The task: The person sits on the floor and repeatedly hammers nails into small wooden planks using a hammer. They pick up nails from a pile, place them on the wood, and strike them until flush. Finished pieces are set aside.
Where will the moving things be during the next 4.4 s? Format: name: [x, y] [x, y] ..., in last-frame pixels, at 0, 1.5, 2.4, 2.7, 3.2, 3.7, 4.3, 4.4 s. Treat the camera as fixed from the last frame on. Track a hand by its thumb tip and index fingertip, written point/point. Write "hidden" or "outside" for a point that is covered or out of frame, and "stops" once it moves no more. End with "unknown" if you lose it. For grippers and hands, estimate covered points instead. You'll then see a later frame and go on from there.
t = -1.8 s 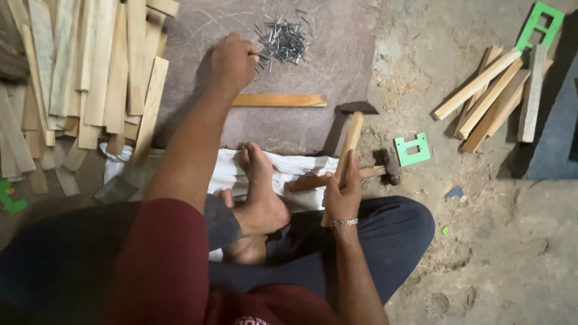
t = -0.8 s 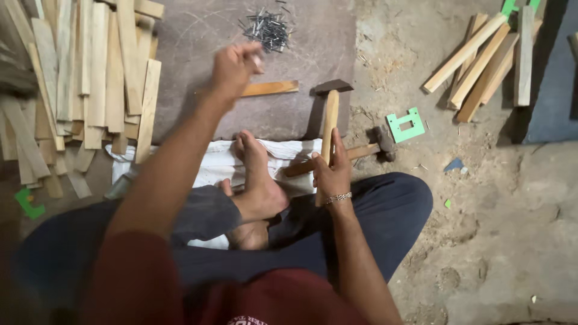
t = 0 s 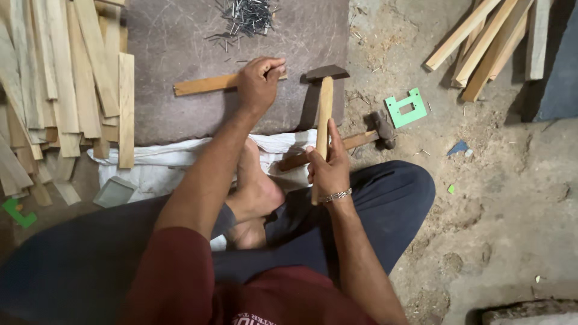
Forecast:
hammer with light wooden handle: [324, 116] [306, 101] [339, 126] [316, 145] [314, 132] [317, 130] stops
orange-brown wooden plank: [230, 81] [228, 79] outside [456, 34] stops
yellowish wooden plank: [126, 110] [126, 110] [126, 110] [126, 110] [112, 100] [118, 104] [174, 93] [211, 93]
left hand: [279, 68]/[280, 63] [278, 75]/[265, 35] [388, 31]/[386, 25] [344, 101]/[349, 66] [126, 112]/[117, 104] [134, 119]/[133, 104] [169, 106]/[164, 84] [192, 99]/[198, 83]
right hand: [307, 149]/[332, 120] [304, 144]/[309, 115] [320, 150]/[316, 147] [305, 157]/[326, 131] [305, 154]/[325, 128] [305, 151]/[326, 125] stops

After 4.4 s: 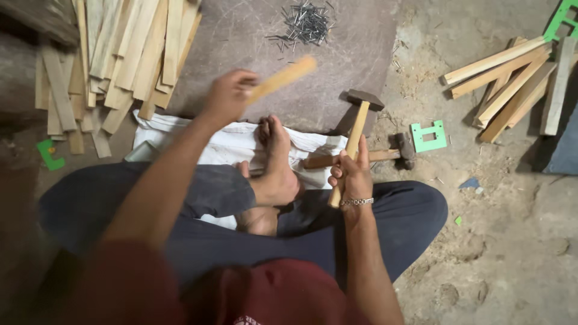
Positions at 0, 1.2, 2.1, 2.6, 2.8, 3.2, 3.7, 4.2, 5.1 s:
hammer with light wooden handle: [355, 135] [353, 129] [347, 130] [348, 129] [348, 128] [352, 102] [366, 101] [352, 141] [351, 134]
yellowish wooden plank: [267, 87] [272, 80] [272, 80] [272, 80] [272, 80] [268, 82] [273, 82] [270, 88] [287, 75]
left hand: [245, 90]/[254, 77] [289, 67]/[292, 61] [315, 76]/[317, 72] [318, 78]/[319, 72] [320, 81]/[320, 74] [320, 84]/[312, 55] [312, 87]/[307, 49] [309, 95]/[312, 80] [255, 69]/[249, 64]
right hand: [343, 154]/[362, 134] [339, 150]/[361, 131] [332, 161]/[355, 134] [332, 161]/[353, 135] [333, 160]/[354, 133] [337, 148]/[352, 122] [341, 142]/[358, 120] [335, 168]/[353, 149] [335, 157]/[359, 134]

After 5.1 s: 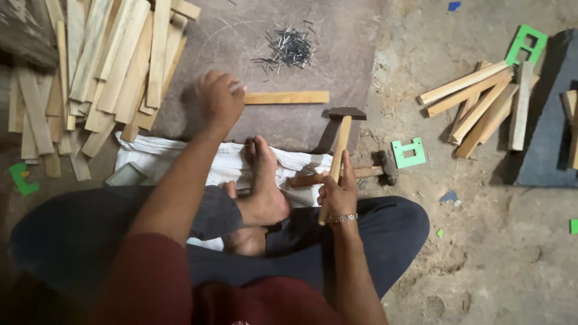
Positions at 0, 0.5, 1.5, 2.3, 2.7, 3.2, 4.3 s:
hammer with light wooden handle: [339, 152] [345, 147] [343, 146] [343, 144] [345, 123] [364, 111] [348, 150]
yellowish wooden plank: [274, 97] [274, 102] [274, 102] [274, 102] [269, 99] [267, 99] [336, 67]
small metal nail: hidden [266, 65] [304, 104] [312, 100] hidden hidden hidden
left hand: [242, 91]/[236, 87] [264, 63]/[262, 63] [305, 106]/[306, 103] [312, 99]/[320, 92] [314, 101]/[310, 73] [310, 102]/[306, 68] [321, 79]/[322, 69]
right hand: [324, 175]/[346, 151] [327, 168]/[351, 144] [326, 170]/[348, 147] [326, 171]/[348, 148] [329, 165]/[347, 143] [341, 162]/[361, 140] [334, 164]/[354, 147]

